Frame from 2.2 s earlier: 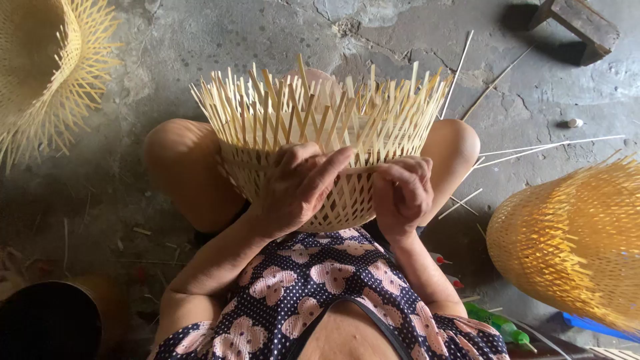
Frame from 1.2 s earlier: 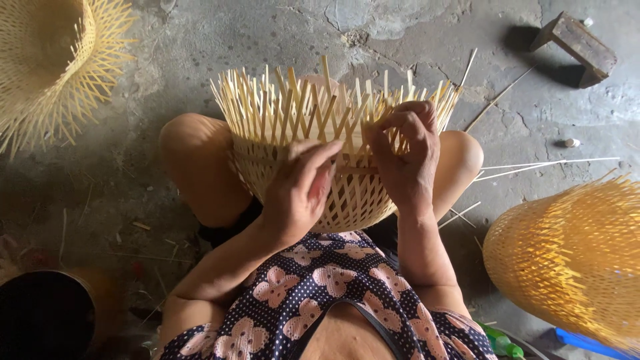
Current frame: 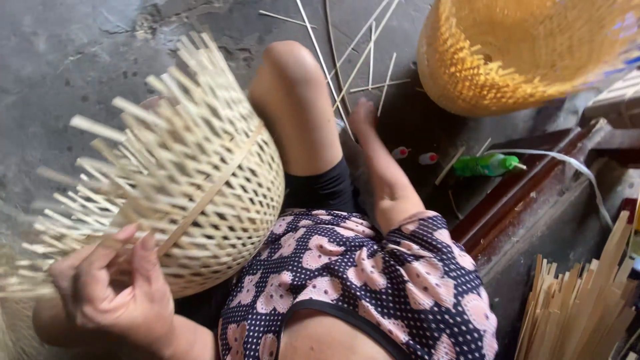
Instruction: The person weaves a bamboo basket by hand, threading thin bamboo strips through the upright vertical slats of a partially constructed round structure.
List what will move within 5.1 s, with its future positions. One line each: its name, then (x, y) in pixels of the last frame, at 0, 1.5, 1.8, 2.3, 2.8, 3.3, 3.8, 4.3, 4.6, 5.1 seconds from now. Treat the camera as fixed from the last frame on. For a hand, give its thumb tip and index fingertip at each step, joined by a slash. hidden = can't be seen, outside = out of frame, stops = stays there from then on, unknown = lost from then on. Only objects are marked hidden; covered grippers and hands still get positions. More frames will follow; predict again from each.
pale unfinished bamboo basket: (175, 185) (178, 183) (175, 187) (169, 203) (147, 219) (149, 240) (139, 222) (150, 222) (147, 222) (138, 217)
long thin flexible bamboo strip: (335, 62) (335, 62) (334, 57) (352, 17) (223, 62) (232, 170) (277, 122) (279, 122) (277, 120) (255, 124)
left hand: (157, 228)/(132, 235) (165, 236)/(142, 254) (158, 243)/(139, 261) (168, 235)/(141, 248) (169, 232)/(154, 235) (176, 238)/(151, 234) (149, 238)/(92, 229) (155, 241)/(123, 239) (150, 242)/(131, 245) (143, 244)/(115, 228)
right hand: (359, 111)/(360, 106) (376, 104)/(381, 98) (355, 124)/(358, 121) (374, 70)/(378, 50) (274, 104)/(263, 88) (178, 223)/(161, 223) (188, 227)/(160, 222) (191, 233)/(172, 226) (187, 230)/(169, 224) (196, 176)/(183, 172)

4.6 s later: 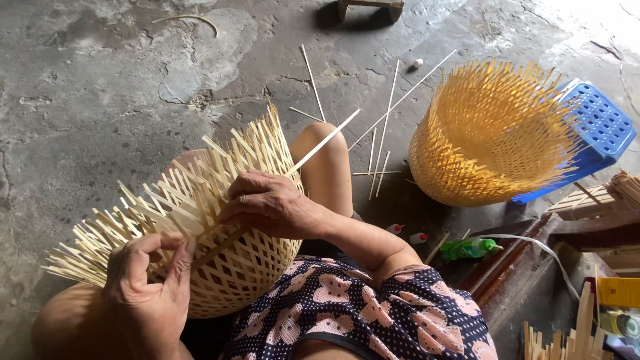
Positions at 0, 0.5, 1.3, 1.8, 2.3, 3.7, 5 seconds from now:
long thin flexible bamboo strip: (308, 156) (299, 154) (298, 169) (304, 145) (292, 154) (304, 149) (292, 159)
left hand: (191, 241)/(175, 242) (185, 241)/(168, 223) (189, 240)/(180, 239) (192, 241)/(175, 233) (188, 244)/(160, 232) (181, 243)/(162, 237) (188, 246)/(176, 248)
right hand: (232, 229)/(221, 220) (245, 188)/(231, 185) (245, 201)/(240, 199) (224, 219)/(214, 211) (224, 225)/(217, 216) (230, 213)/(229, 198) (227, 236)/(224, 220)

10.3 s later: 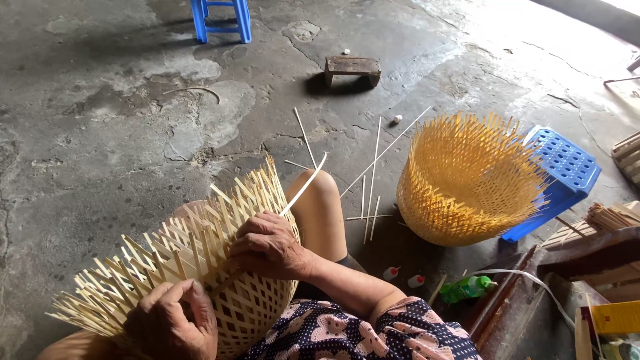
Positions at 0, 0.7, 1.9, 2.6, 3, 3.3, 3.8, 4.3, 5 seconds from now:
long thin flexible bamboo strip: (296, 197) (295, 197) (294, 195) (294, 196) (295, 196) (295, 193) (279, 200) (274, 206) (273, 215)
left hand: (197, 286)/(184, 284) (198, 284)/(189, 283) (202, 273)/(189, 274) (203, 277)/(192, 277) (205, 279)/(193, 279) (205, 278)/(192, 277) (204, 272)/(191, 277) (193, 285)/(175, 285) (228, 273)/(202, 266)
right hand: (231, 267)/(232, 252) (231, 265)/(232, 252) (233, 258)/(234, 247) (235, 260)/(236, 249) (236, 260)/(238, 249) (235, 257)/(237, 246) (242, 249)/(238, 243) (237, 245)/(240, 242) (278, 232)/(281, 231)

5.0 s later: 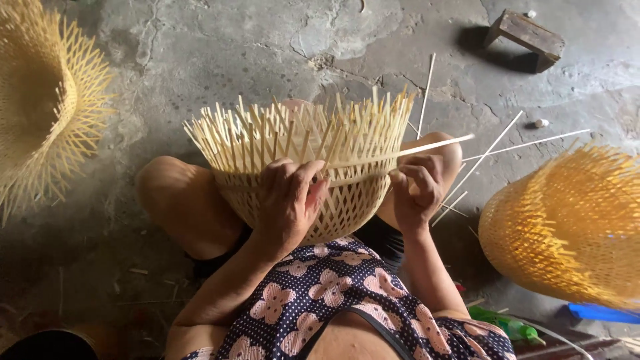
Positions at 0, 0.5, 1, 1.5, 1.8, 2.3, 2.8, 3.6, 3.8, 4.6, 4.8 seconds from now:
long thin flexible bamboo strip: (400, 154) (439, 159) (456, 172) (455, 180) (447, 180) (506, 136) (574, 153) (432, 136) (420, 141) (402, 145) (396, 150)
left hand: (330, 183)/(319, 164) (332, 181)/(332, 160) (332, 180)/(324, 170) (333, 185)/(326, 170) (321, 177)/(326, 166) (322, 178)/(311, 168) (308, 178)/(305, 165) (330, 174)/(329, 154) (329, 182)/(326, 162) (318, 175)/(318, 159) (318, 175)/(318, 159)
right hand: (388, 173)/(393, 174) (365, 157)/(364, 144) (351, 159)/(370, 138) (343, 167)/(351, 156) (342, 166)/(346, 145) (344, 172)/(346, 157) (345, 177)/(343, 165) (369, 163)/(373, 148) (364, 160)/(369, 153) (373, 179)/(380, 169) (345, 205)/(346, 168)

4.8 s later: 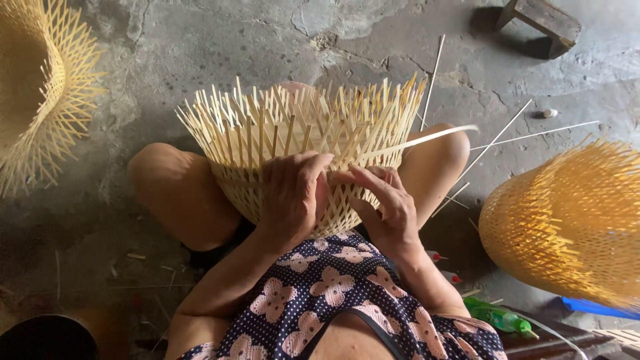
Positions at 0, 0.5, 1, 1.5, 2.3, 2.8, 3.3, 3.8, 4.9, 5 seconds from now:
pale unfinished bamboo basket: (302, 160) (316, 152) (315, 158) (307, 162) (302, 164) (303, 166) (301, 168) (301, 167) (307, 164) (308, 165)
long thin flexible bamboo strip: (405, 145) (427, 134) (430, 141) (430, 145) (414, 146) stops
right hand: (349, 200)/(352, 164) (355, 208)/(352, 159) (353, 211)/(350, 161) (351, 195)/(357, 140) (356, 196)/(362, 160) (348, 206)/(358, 160) (351, 205)/(362, 161) (348, 207)/(355, 165) (359, 207)/(361, 169) (358, 208)/(361, 169)

